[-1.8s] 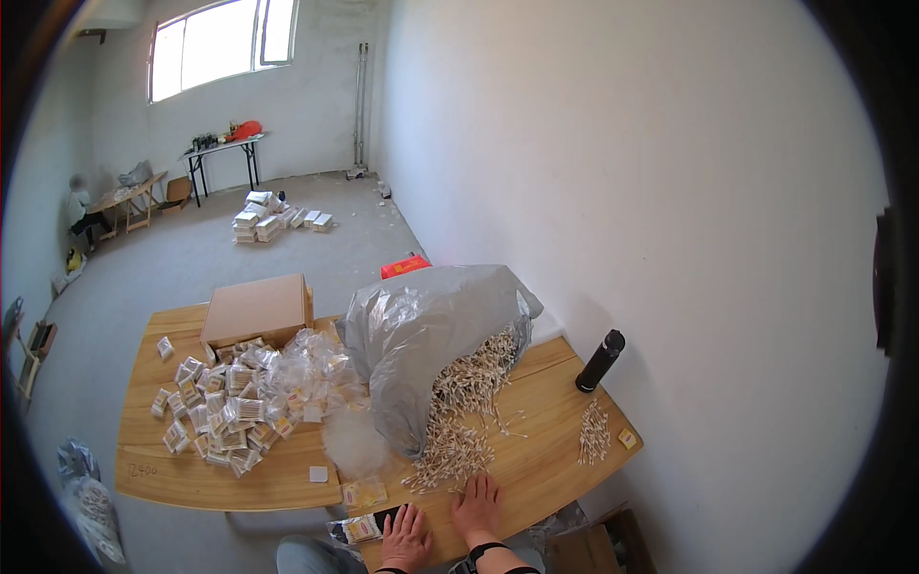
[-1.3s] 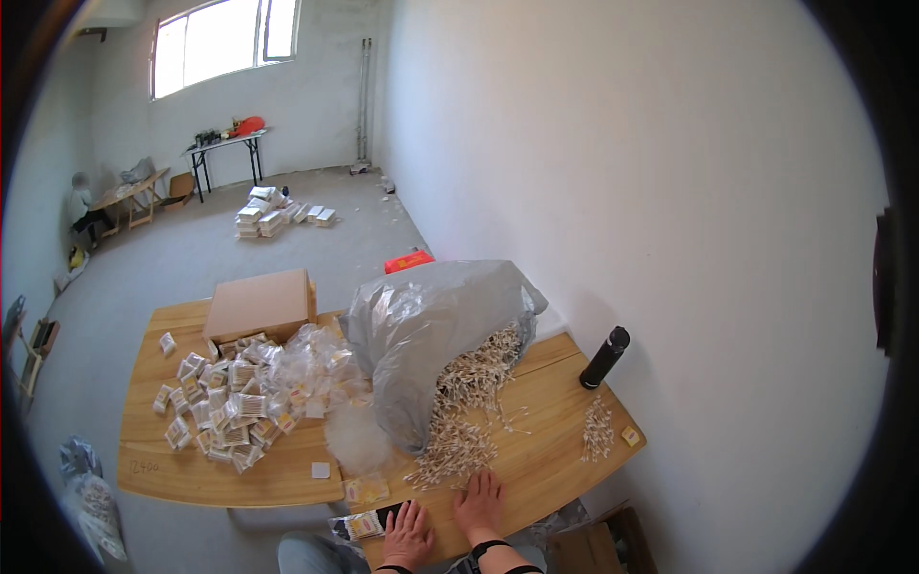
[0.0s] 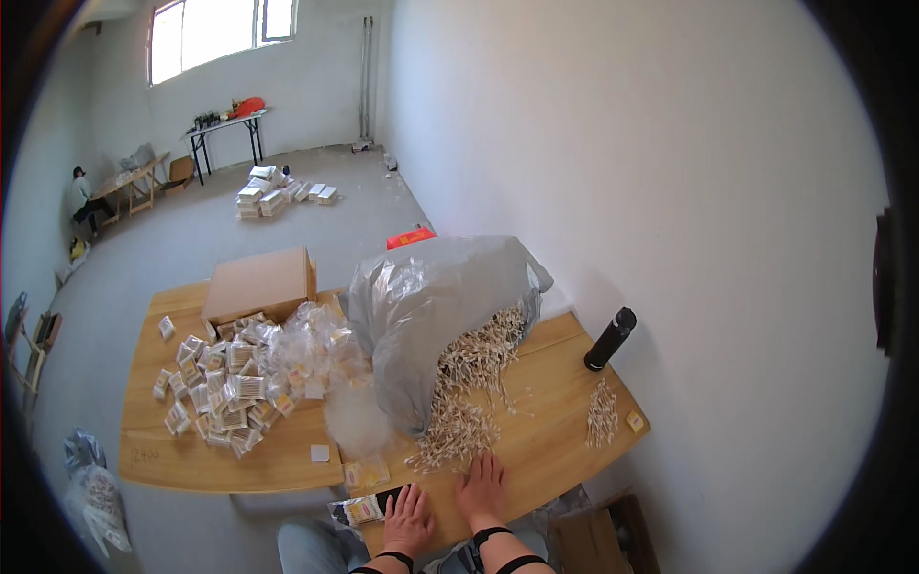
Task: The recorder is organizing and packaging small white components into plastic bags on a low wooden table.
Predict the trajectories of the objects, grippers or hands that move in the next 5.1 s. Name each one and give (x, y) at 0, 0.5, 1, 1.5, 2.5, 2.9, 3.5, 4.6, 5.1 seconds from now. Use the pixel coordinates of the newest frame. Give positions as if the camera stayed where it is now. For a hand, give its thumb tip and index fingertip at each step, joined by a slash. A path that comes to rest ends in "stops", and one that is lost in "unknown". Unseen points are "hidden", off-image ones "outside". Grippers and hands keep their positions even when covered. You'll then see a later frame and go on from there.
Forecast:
bunch of cotton swabs: hidden hidden hidden hidden hidden (449, 485) (441, 500) (442, 510) (442, 510)
right hand: (461, 476)/(478, 457) (461, 476)/(479, 457) (463, 476)/(480, 457) (465, 477)/(482, 458) (468, 473)/(483, 457) (464, 489)/(465, 486) (455, 495)/(456, 493) (467, 471)/(475, 466) (479, 482)/(484, 481)

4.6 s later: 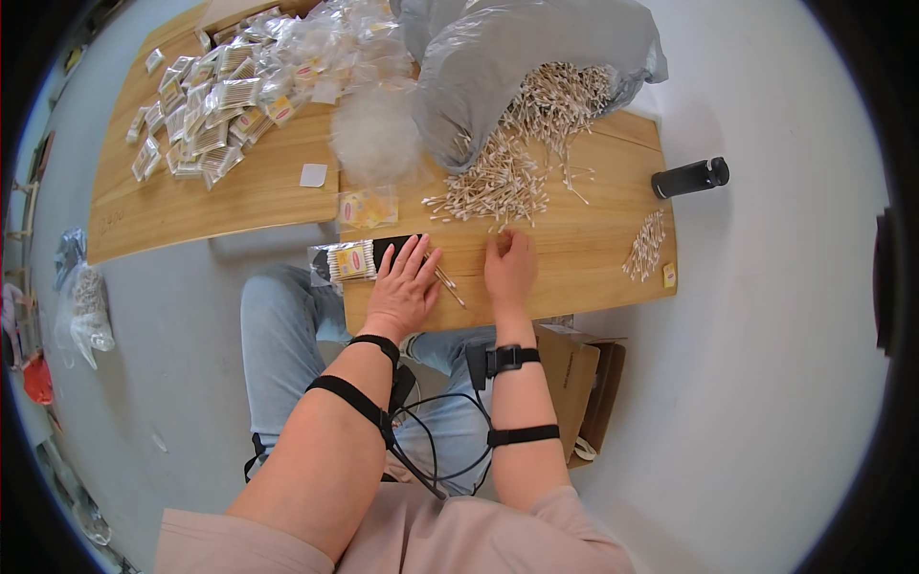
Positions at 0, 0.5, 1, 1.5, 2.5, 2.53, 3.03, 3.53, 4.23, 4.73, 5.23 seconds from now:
bunch of cotton swabs: (449, 287) (449, 287) (449, 287) (449, 287) (449, 287) (449, 287) (449, 287) (439, 272) (448, 279) (446, 271) (442, 264)
right hand: (488, 241)/(500, 237) (496, 260)/(502, 261) (469, 268)/(474, 261) (470, 237)/(478, 229) (464, 245)/(468, 244) (460, 246)/(464, 246) (487, 247)/(489, 241) (450, 253)/(453, 251) (492, 258)/(500, 257) (462, 257)/(465, 256) (442, 266)/(451, 262)

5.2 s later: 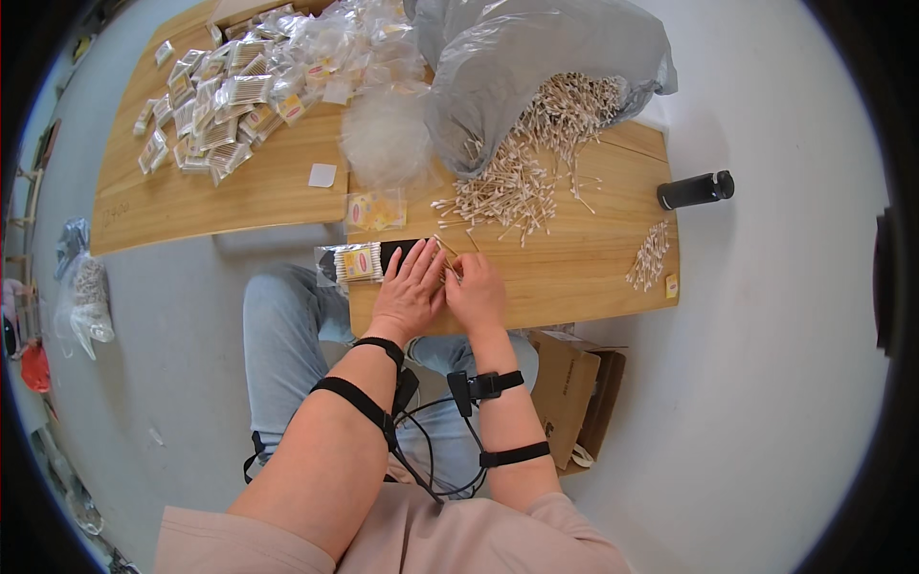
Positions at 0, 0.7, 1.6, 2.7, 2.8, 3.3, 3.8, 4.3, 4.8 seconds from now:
right hand: (448, 270)/(457, 267) (494, 255)/(497, 255) (469, 240)/(474, 237) (483, 261)/(481, 252) (475, 258)/(472, 251) (457, 290)/(493, 262) (445, 287)/(487, 262) (444, 271)/(465, 241) (445, 278)/(467, 246)

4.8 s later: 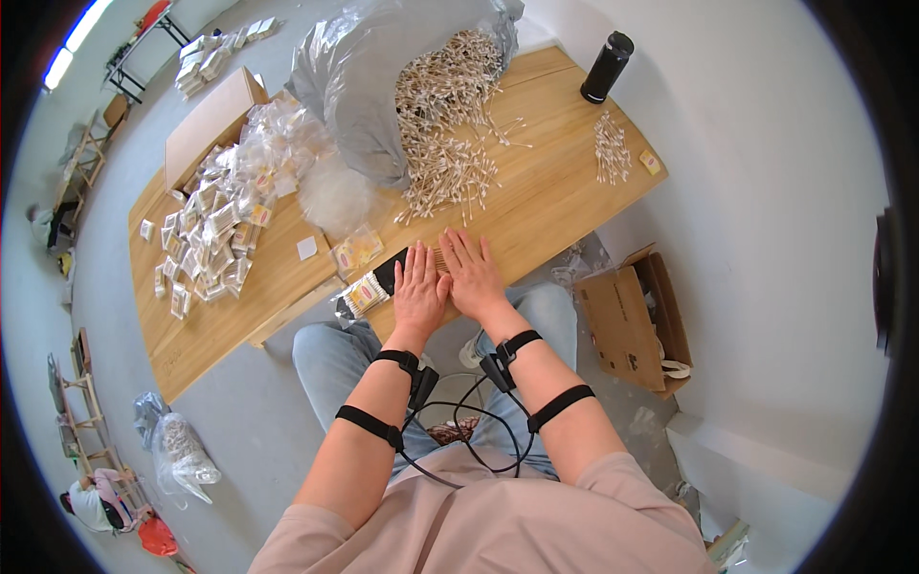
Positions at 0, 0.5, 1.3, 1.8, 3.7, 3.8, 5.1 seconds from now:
right hand: (444, 273)/(446, 238) (446, 275)/(447, 238) (451, 256)/(457, 255) (451, 253)/(458, 255) (461, 259)/(454, 256) (461, 259)/(454, 255) (454, 232)/(460, 229)

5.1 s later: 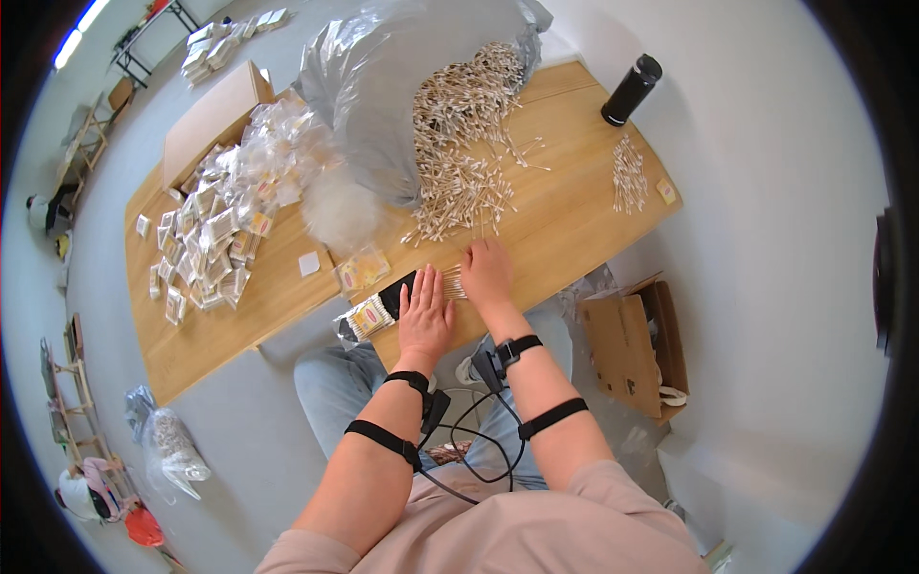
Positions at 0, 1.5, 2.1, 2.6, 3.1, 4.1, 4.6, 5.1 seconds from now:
bunch of cotton swabs: (452, 283) (443, 285) (389, 300) (389, 300) (377, 307) (376, 307) hidden hidden
left hand: (450, 302)/(436, 271) (383, 300)/(373, 288) (348, 307)/(353, 313) (331, 305)/(347, 315) (333, 301)/(353, 313) (339, 297)/(357, 307) (386, 304)/(366, 277) (385, 311)/(364, 280)
right hand: (464, 252)/(469, 249) (452, 295)/(456, 259) (397, 309)/(393, 275) (405, 314)/(406, 266) (384, 335)/(382, 283) (383, 330)/(385, 282) (455, 265)/(472, 232) (452, 265)/(464, 239)

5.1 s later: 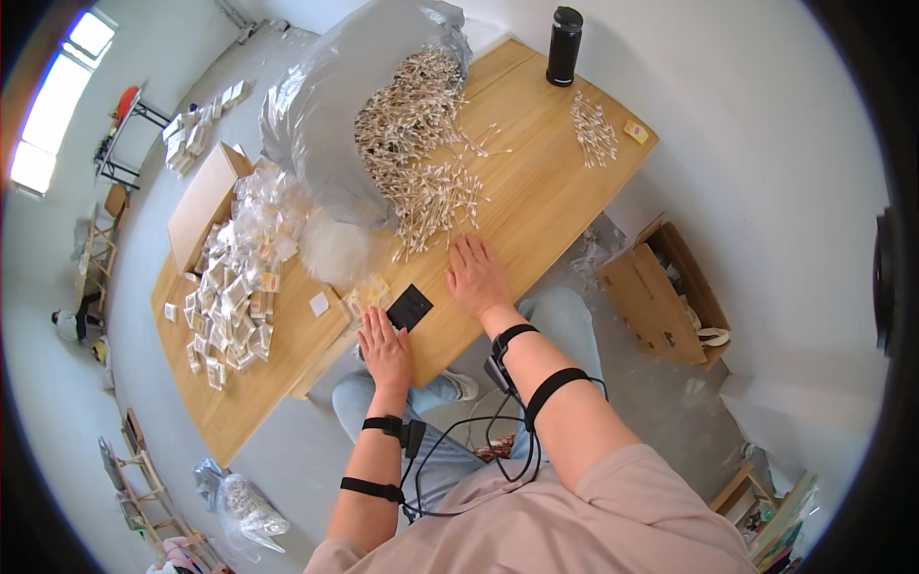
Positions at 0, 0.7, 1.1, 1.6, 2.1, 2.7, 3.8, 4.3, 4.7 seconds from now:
left hand: (404, 330)/(377, 307) (522, 333)/(550, 292) (565, 391)/(593, 344) (530, 441)/(563, 395) (506, 484)/(545, 440) (478, 503)/(521, 465) (454, 278)/(440, 258) (447, 281)/(430, 263) (451, 285)/(433, 265)
right hand: (449, 270)/(454, 244) (441, 269)/(446, 242) (445, 270)/(451, 242) (447, 268)/(453, 240) (444, 269)/(450, 241) (445, 270)/(451, 241) (453, 272)/(453, 247) (472, 260)/(471, 235) (480, 269)/(476, 263)

